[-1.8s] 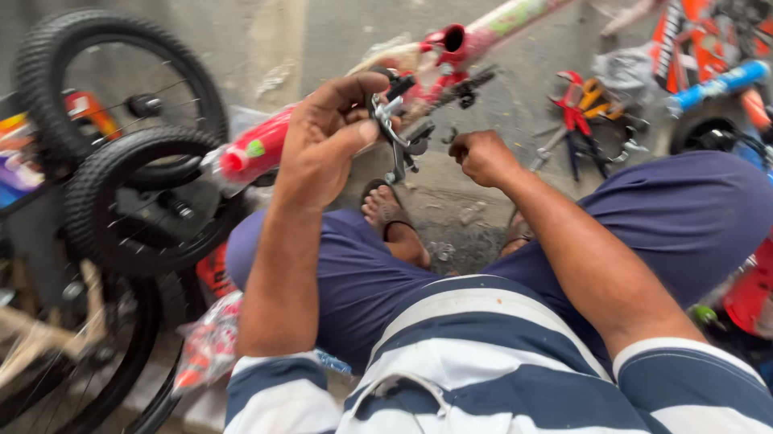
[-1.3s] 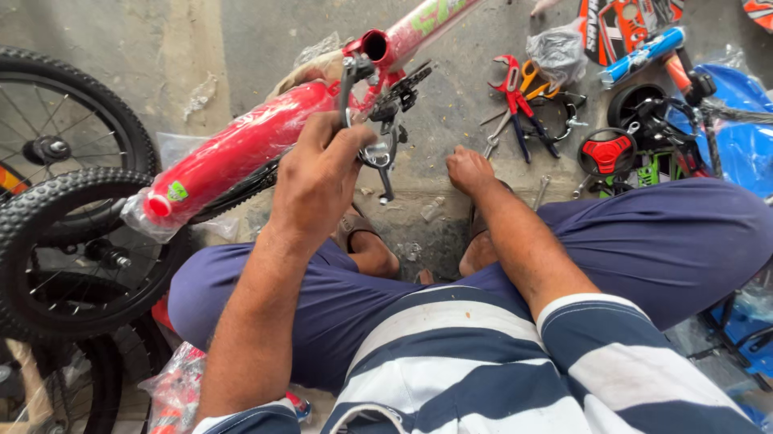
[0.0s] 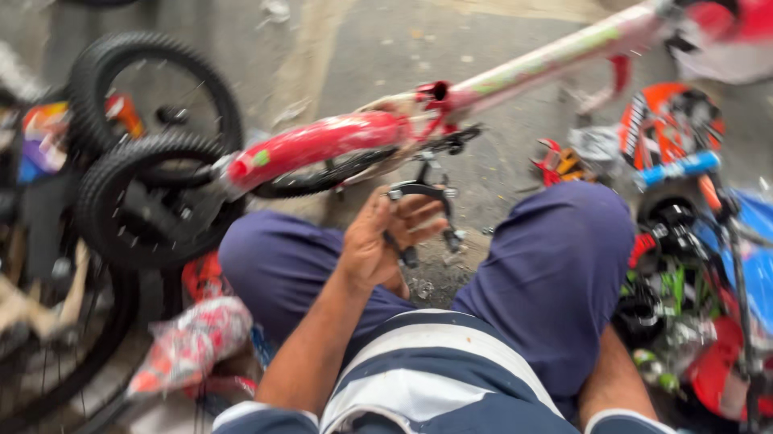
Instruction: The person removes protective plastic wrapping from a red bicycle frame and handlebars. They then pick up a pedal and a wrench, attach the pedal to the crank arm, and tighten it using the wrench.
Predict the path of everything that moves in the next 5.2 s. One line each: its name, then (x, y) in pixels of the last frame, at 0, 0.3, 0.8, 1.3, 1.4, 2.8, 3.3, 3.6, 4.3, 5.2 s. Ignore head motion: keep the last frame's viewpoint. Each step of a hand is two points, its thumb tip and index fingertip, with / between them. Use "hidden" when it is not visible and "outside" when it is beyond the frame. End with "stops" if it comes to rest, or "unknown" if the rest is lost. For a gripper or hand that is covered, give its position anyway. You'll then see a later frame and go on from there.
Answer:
black caliper brake: (423, 203) (400, 198) (429, 214) (448, 230) (447, 230) (440, 219) stops
small silver wrench: hidden hidden (490, 231) (486, 244) (487, 243) (454, 277) (466, 274) (471, 243) (475, 238) (476, 235)
left hand: (380, 201)/(406, 189) (390, 229)/(397, 197) (427, 261)/(431, 203) (440, 263)/(453, 215) (436, 265)/(457, 224) (432, 250)/(447, 210) (429, 254)/(446, 211) (433, 256)/(445, 209) (432, 259)/(443, 205) (425, 261)/(443, 208)
right hand: (563, 231)/(569, 233) (618, 224)/(616, 224) (503, 235)/(490, 235) (494, 246)/(484, 249) (495, 254)/(487, 253) (457, 261)/(472, 236) (469, 260)/(476, 233) (478, 233)/(482, 220) (509, 232)/(487, 219) (507, 225)/(492, 215)

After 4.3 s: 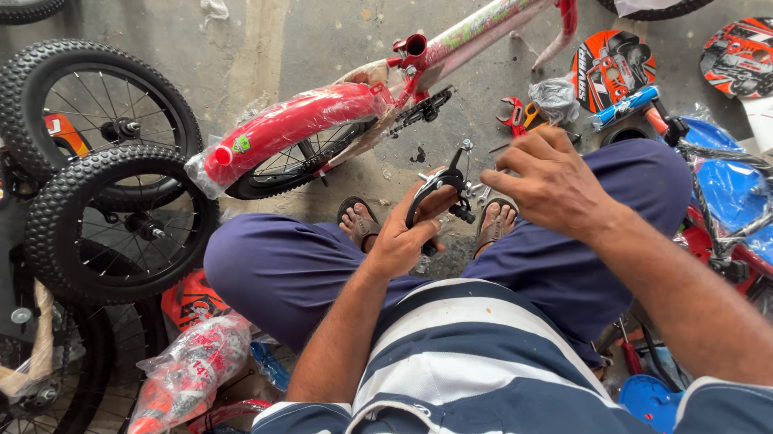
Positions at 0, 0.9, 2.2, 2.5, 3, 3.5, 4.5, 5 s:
black caliper brake: (442, 189) (438, 190) (447, 199) (443, 200) (445, 208) (373, 78) (356, 114) (361, 119)
small silver wrench: (482, 190) (472, 185) (476, 187) hidden hidden hidden hidden (444, 214)
left hand: (434, 226)/(439, 172) (429, 228)/(440, 174) (432, 230)/(447, 188) (431, 227)/(449, 195) (431, 219)/(448, 210) (330, 50)/(322, 35) (353, 148)/(348, 76) (359, 146)/(358, 69)
right hand: (508, 188)/(485, 178) (505, 182)/(489, 174) (497, 182)/(496, 175) (471, 240)/(492, 189) (473, 210)/(466, 191) (397, 97)/(401, 100) (393, 184)/(395, 177) (451, 221)/(445, 216)

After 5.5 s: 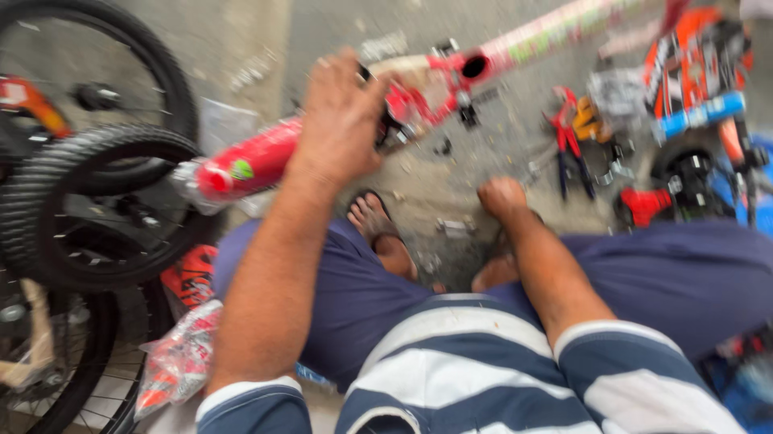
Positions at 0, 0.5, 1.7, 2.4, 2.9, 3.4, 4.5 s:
black caliper brake: (384, 115) (401, 115) (400, 118) (396, 115) (398, 115) (397, 123) (406, 128)
red children's bicycle: (469, 80) (485, 82) (474, 89) (472, 88) (475, 86) (476, 87) (489, 90)
left hand: (371, 149)/(387, 70) (378, 155)/(402, 74) (386, 143)/(396, 78) (388, 124)/(409, 91) (387, 141)/(402, 78) (378, 132)/(399, 76) (364, 146)/(400, 93)
right hand: (486, 193)/(488, 197) (476, 180)/(473, 171) (430, 148)/(429, 143) (413, 149)/(408, 141) (415, 158)/(413, 150) (414, 173)/(412, 163) (432, 112)/(429, 103)

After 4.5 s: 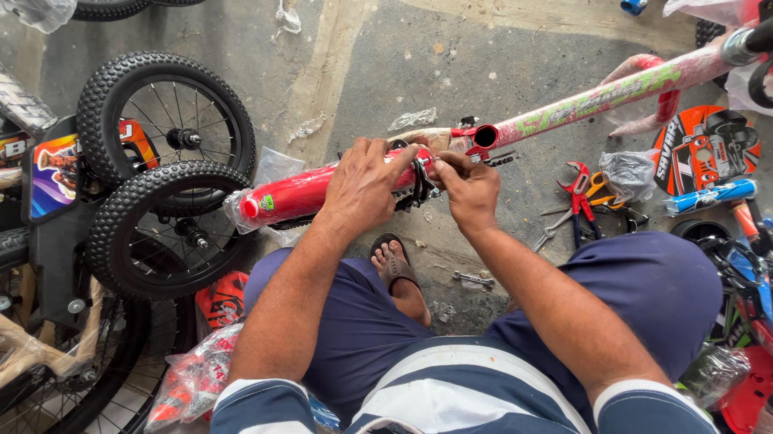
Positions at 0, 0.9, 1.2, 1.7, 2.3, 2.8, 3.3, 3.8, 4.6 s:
black caliper brake: (418, 176) (422, 171) (421, 168) (426, 163) (428, 163) (431, 157) (422, 160) stops
red children's bicycle: (483, 146) (474, 143) (473, 143) (473, 142) (474, 143) (473, 137) (461, 136) (469, 139) (465, 144)
left hand: (382, 190)/(412, 148) (400, 177)/(413, 144) (403, 177)/(411, 143) (414, 178)/(411, 145) (416, 184)/(415, 145) (431, 195)/(420, 147) stops
right hand: (441, 163)/(438, 156) (447, 197)/(442, 165) (478, 170)/(487, 144) (460, 185)/(491, 120) (432, 191)/(495, 124) (477, 177)/(494, 121) (510, 237)/(506, 235) (460, 205)/(461, 202) (439, 156)/(437, 147)

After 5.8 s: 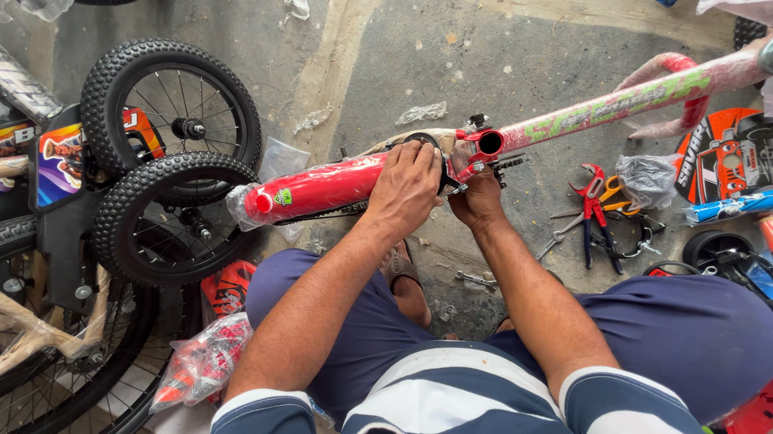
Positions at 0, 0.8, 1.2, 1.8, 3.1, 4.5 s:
left hand: (440, 205)/(432, 150) (440, 204)/(433, 148) (441, 202)/(435, 154) (448, 208)/(442, 165) (448, 209)/(440, 160) (444, 202)/(437, 156)

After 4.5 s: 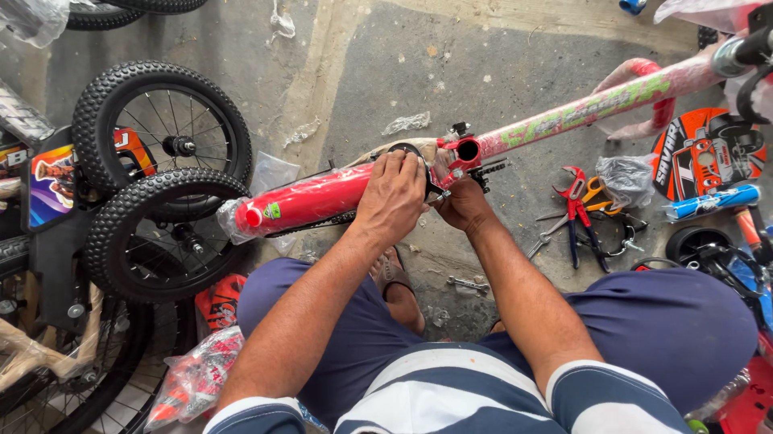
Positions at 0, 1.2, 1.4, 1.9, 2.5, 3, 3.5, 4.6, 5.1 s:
left hand: (425, 206)/(416, 161) (414, 195)/(411, 160) (415, 195)/(412, 157) (418, 198)/(413, 158) (414, 195)/(411, 163) (419, 199)/(411, 158) (415, 197)/(410, 164) (399, 170)/(404, 148) (404, 186)/(410, 157)
right hand: (440, 163)/(432, 157) (437, 168)/(430, 158) (437, 167)/(428, 158) (437, 169)/(428, 158) (436, 170)/(427, 160) (433, 170)/(424, 159) (434, 169)/(425, 161) (481, 167)/(479, 127) (474, 164)/(481, 133)

